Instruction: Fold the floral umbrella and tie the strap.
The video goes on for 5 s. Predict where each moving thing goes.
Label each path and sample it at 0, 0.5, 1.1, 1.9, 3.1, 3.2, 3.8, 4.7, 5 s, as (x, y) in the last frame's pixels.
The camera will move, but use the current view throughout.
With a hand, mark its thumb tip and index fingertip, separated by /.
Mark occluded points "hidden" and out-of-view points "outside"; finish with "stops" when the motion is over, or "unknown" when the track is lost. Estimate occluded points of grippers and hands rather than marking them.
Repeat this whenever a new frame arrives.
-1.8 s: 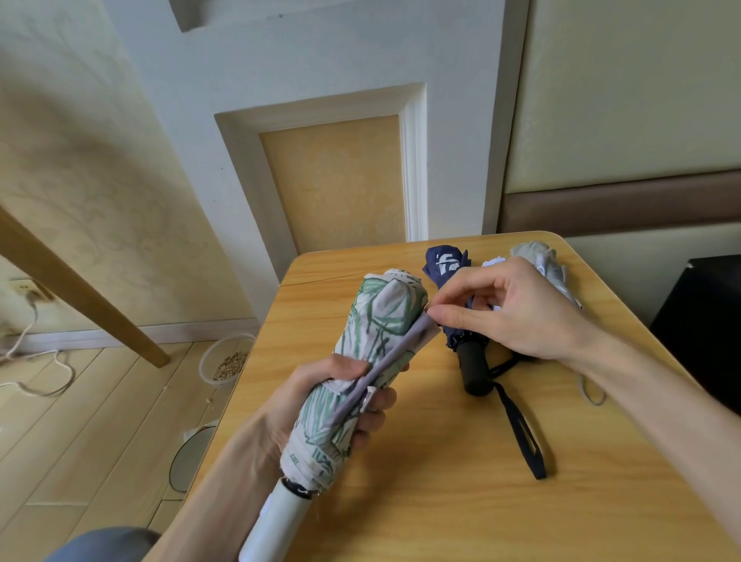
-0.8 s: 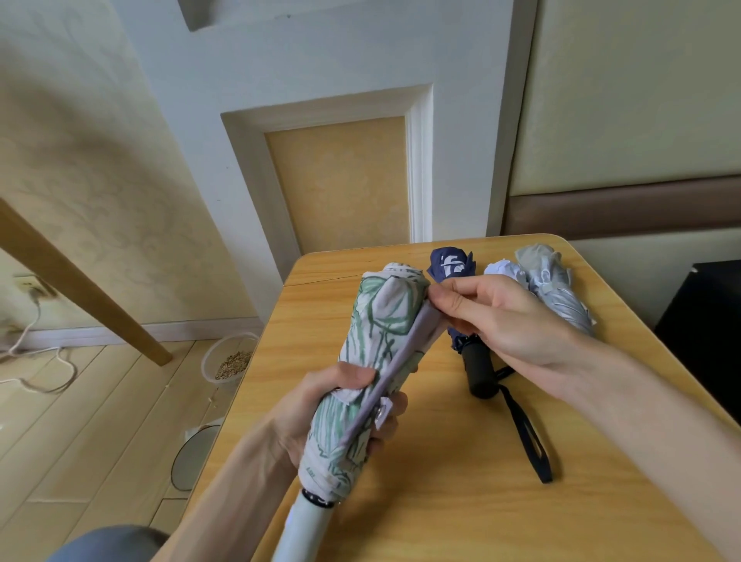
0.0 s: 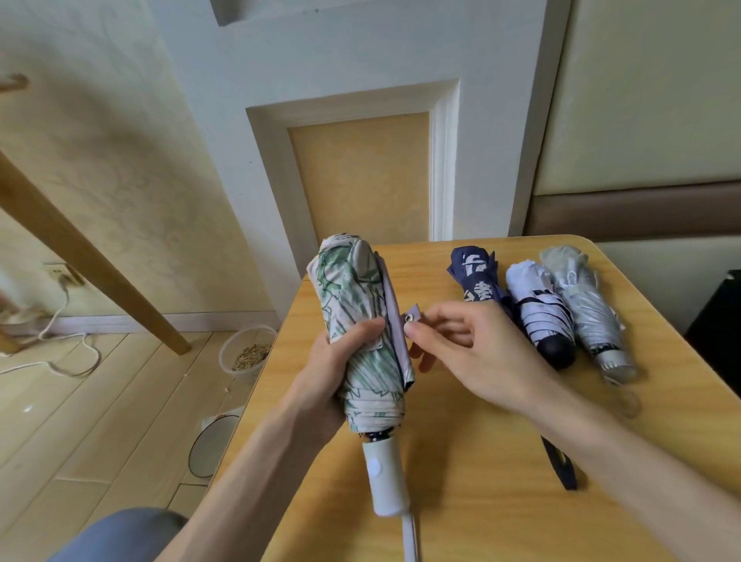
white and green floral umbrella: (365, 353) (373, 349) (378, 339) (381, 345) (371, 333) (370, 333) (369, 334) (387, 336) (390, 341)
left hand: (388, 328)/(391, 327) (404, 335)/(391, 327) (402, 310)/(395, 310) (423, 359)/(412, 345) (405, 335)/(394, 342) (403, 334)/(390, 335) (400, 339)/(383, 332) (407, 354)/(405, 324) (417, 337)/(417, 338)
right hand: (407, 328)/(408, 337) (427, 324)/(434, 342) (410, 320)/(415, 336) (421, 314)/(416, 330) (392, 331)/(401, 346) (401, 326)/(414, 342) (393, 327)/(395, 352) (395, 338)/(400, 316) (411, 314)/(399, 316)

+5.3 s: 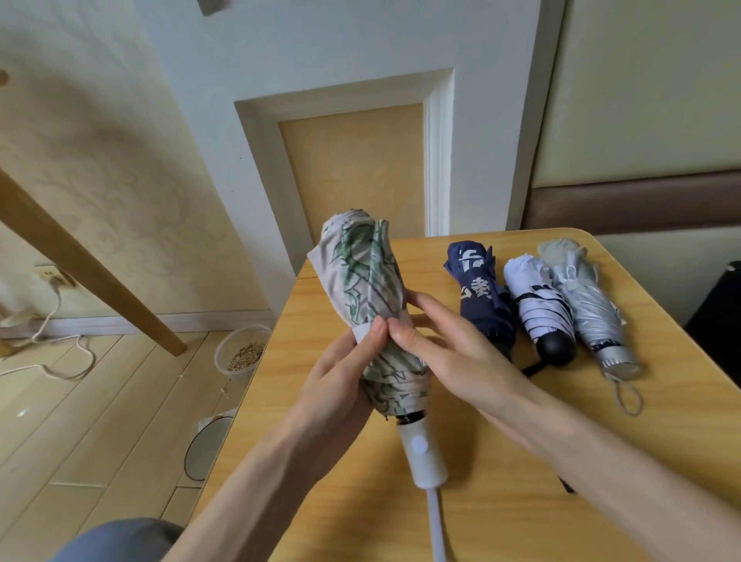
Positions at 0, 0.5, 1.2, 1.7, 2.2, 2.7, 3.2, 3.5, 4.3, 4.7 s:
white and green floral umbrella: (380, 331) (360, 347) (417, 396) (419, 394) (419, 391) (416, 395) (410, 390) (368, 361) (370, 352) (370, 345)
left hand: (386, 325)/(412, 316) (400, 328)/(405, 328) (458, 403)/(462, 386) (461, 404)/(462, 388) (462, 406)/(464, 383) (464, 414)/(460, 386) (456, 411)/(436, 398) (400, 368)/(386, 352) (395, 375)/(368, 339) (383, 364)/(354, 329)
right hand: (387, 324)/(379, 291) (394, 330)/(364, 301) (414, 282)/(401, 264) (412, 282)/(429, 273) (420, 262)/(422, 269) (454, 247)/(453, 255) (432, 272)/(434, 275) (415, 286)/(418, 270) (425, 294)/(442, 293) (430, 289)/(434, 297)

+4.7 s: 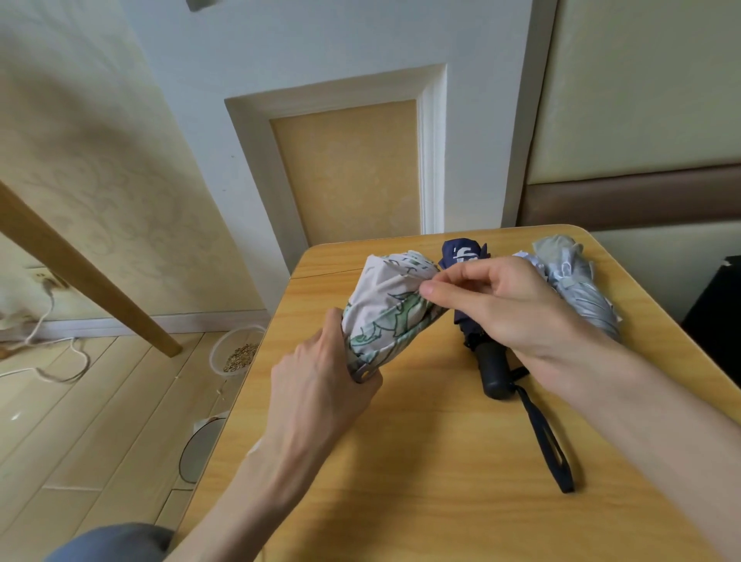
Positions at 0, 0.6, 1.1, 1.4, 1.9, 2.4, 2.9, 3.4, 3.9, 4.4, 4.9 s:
white and green floral umbrella: (361, 345) (361, 349) (361, 342) (369, 350) (374, 357) (361, 353) (364, 355) (368, 355) (359, 342) (342, 350) (341, 347)
left hand: (376, 364)/(346, 330) (374, 375)/(347, 340) (386, 364)/(352, 326) (399, 376)/(370, 327) (413, 380)/(379, 343) (400, 375)/(367, 325) (369, 382)/(355, 319) (349, 389)/(356, 330) (350, 361)/(342, 311) (371, 377)/(350, 338) (363, 370)/(342, 332)
right hand: (422, 288)/(426, 296) (412, 298)/(420, 297) (414, 287)/(418, 279) (415, 289)/(422, 285) (428, 281)/(429, 281) (418, 291)/(425, 285) (417, 292)/(424, 286) (424, 307)/(432, 310) (422, 311)/(415, 285) (403, 320)/(408, 289) (409, 311)/(415, 309)

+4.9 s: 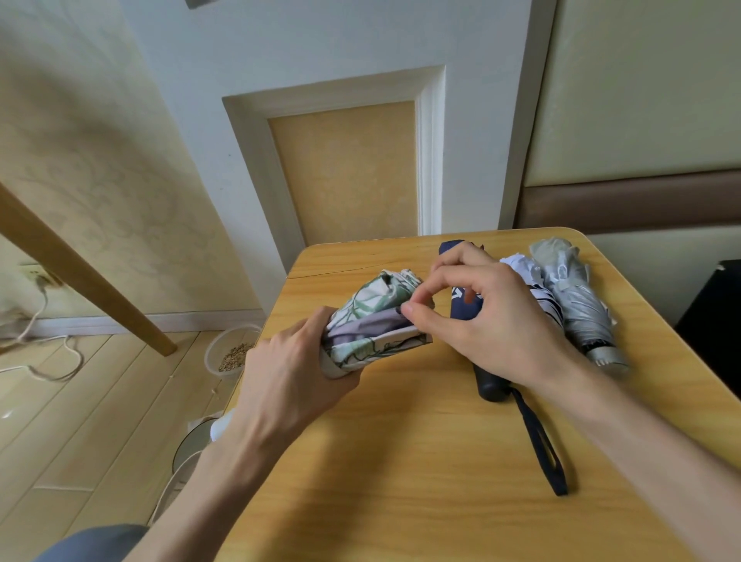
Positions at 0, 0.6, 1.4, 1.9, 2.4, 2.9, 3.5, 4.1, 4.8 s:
white and green floral umbrella: (336, 348) (357, 359) (361, 357) (365, 363) (366, 354) (421, 301) (419, 287) (428, 281) (315, 269)
navy umbrella with white lettering: (475, 315) (475, 315) (475, 315) (475, 315) (475, 315) (475, 315) (475, 305) (478, 303) (343, 277)
small lavender-white umbrella with black trim: (537, 299) (537, 299) (537, 299) (537, 299) (537, 299) (535, 298) (534, 297) (615, 301) (397, 267)
silver-grey umbrella: (579, 302) (579, 302) (579, 302) (579, 302) (579, 302) (579, 302) (579, 302) (565, 304) (374, 273)
left hand: (358, 371)/(337, 332) (365, 390)/(362, 337) (362, 387)/(356, 334) (368, 382)/(358, 339) (401, 387)/(361, 345) (441, 289)/(422, 284) (492, 318)/(461, 268) (488, 319)/(469, 272) (361, 285)/(346, 252)
right hand: (404, 312)/(411, 311) (425, 312)/(434, 316) (417, 291)/(417, 306) (422, 295)/(413, 288) (419, 283)/(402, 279) (476, 274)/(481, 261) (494, 285)/(536, 296) (567, 279)/(605, 252) (369, 272)/(408, 236)

